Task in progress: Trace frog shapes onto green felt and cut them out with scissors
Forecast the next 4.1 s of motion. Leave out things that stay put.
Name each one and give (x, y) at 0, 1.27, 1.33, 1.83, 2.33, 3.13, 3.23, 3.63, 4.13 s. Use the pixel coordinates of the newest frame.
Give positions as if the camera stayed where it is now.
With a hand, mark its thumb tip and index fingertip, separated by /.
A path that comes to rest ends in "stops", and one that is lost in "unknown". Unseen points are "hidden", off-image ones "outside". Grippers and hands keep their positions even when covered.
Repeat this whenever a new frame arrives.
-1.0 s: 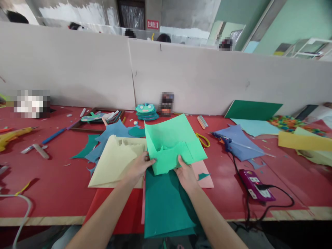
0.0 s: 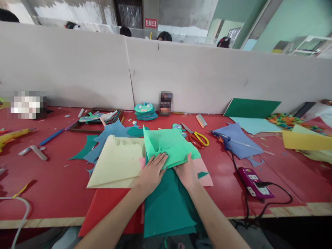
light green felt sheet: (169, 147) (180, 139) (181, 138) (168, 153) (166, 157) (165, 163) (165, 165) (165, 172) (162, 172)
left hand: (165, 168)/(169, 156) (161, 157)/(153, 143) (159, 155)/(152, 144) (152, 156)/(151, 150) (149, 159)/(151, 149) (149, 164)/(150, 147) (147, 167)/(151, 148) (146, 175)/(155, 155) (156, 168)/(152, 150)
right hand: (191, 151)/(176, 148) (187, 156)/(184, 147) (190, 155)/(186, 147) (184, 155)/(186, 149) (189, 159)/(188, 148) (195, 150)/(189, 150) (190, 154)/(189, 151) (183, 165)/(184, 151) (182, 168)/(182, 152)

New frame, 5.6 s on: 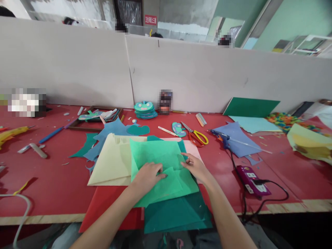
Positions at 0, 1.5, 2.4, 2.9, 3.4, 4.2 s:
white pen: (167, 131) (167, 131) (167, 131) (167, 131) (162, 131) (186, 145)
left hand: (168, 175)/(162, 175) (174, 182)/(178, 170) (176, 188)/(179, 169) unknown
right hand: (182, 162)/(180, 154) (186, 155)/(184, 157) unknown

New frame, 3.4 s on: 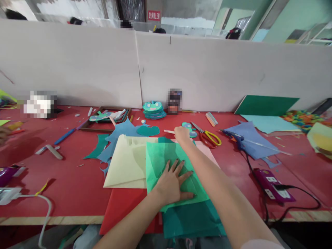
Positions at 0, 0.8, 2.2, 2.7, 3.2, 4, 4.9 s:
light green felt sheet: (174, 172) (172, 174) (166, 178) (168, 179) (167, 180) (169, 181) (169, 181)
white pen: (173, 132) (200, 147) hidden (192, 155) (197, 151) (190, 130) (201, 149)
felt frog face template: (190, 129) (190, 129) (190, 129) (190, 129) (190, 129) (186, 127) (186, 135)
left hand: (195, 199)/(193, 172) (187, 174)/(188, 163) (148, 190)/(143, 181) (167, 184)/(175, 172) (191, 177)/(189, 162) (194, 181)/(189, 163) (193, 179)/(190, 163)
right hand: (175, 133)/(174, 133) (196, 141)/(193, 140) unknown

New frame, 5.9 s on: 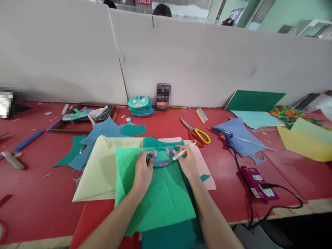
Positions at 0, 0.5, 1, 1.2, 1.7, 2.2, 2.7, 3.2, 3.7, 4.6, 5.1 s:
white pen: (184, 151) (182, 153) (179, 156) (179, 157) (178, 154) (179, 154) stops
left hand: (151, 158)/(154, 154) (161, 163)/(161, 153) (155, 160)/(149, 151) (154, 158)/(147, 150) (148, 155)/(144, 146) (150, 158)/(152, 146) (153, 157)/(153, 147) (151, 159)/(155, 149) (155, 160)/(158, 153) (151, 158)/(148, 151) (148, 157)/(148, 152)

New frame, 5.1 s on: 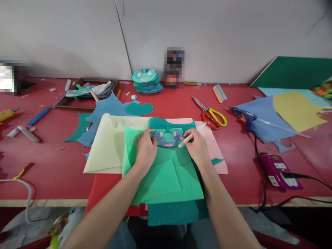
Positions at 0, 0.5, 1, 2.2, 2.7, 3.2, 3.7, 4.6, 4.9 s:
white pen: (191, 136) (191, 136) (190, 137) (193, 137) (195, 135) (194, 136) (195, 135) (201, 134) (214, 119)
left hand: (153, 137)/(154, 132) (153, 137)/(154, 133) (171, 147)/(178, 139) (175, 150)/(178, 139) (181, 157)/(181, 143) (180, 155)/(182, 144) (180, 154)/(182, 143) (182, 157)/(180, 141) (182, 157)/(180, 141)
right hand: (182, 137)/(186, 138) (183, 137)/(186, 138) (184, 135)/(186, 137) (188, 133)/(188, 137) (191, 132)/(190, 135) (191, 132)/(189, 134) (192, 131)/(189, 133) (197, 129)/(194, 129) (202, 112)/(195, 118)

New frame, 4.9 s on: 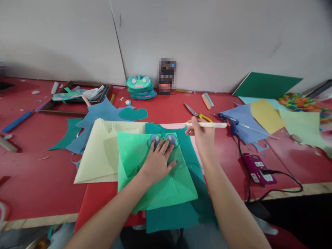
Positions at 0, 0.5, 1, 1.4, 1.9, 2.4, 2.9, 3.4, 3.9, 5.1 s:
white pen: (205, 124) (186, 126) (180, 128) (179, 128) (180, 128) (180, 128) (181, 127) (182, 128) (183, 127) (190, 127)
right hand: (195, 119)/(189, 123) (175, 125)/(174, 130) (170, 129)/(173, 135) (169, 129)/(173, 135) (169, 129)/(173, 135) (170, 129)/(172, 135) (171, 128)/(173, 133) (173, 127)/(175, 132) (174, 127)/(176, 132) (179, 126)/(180, 132)

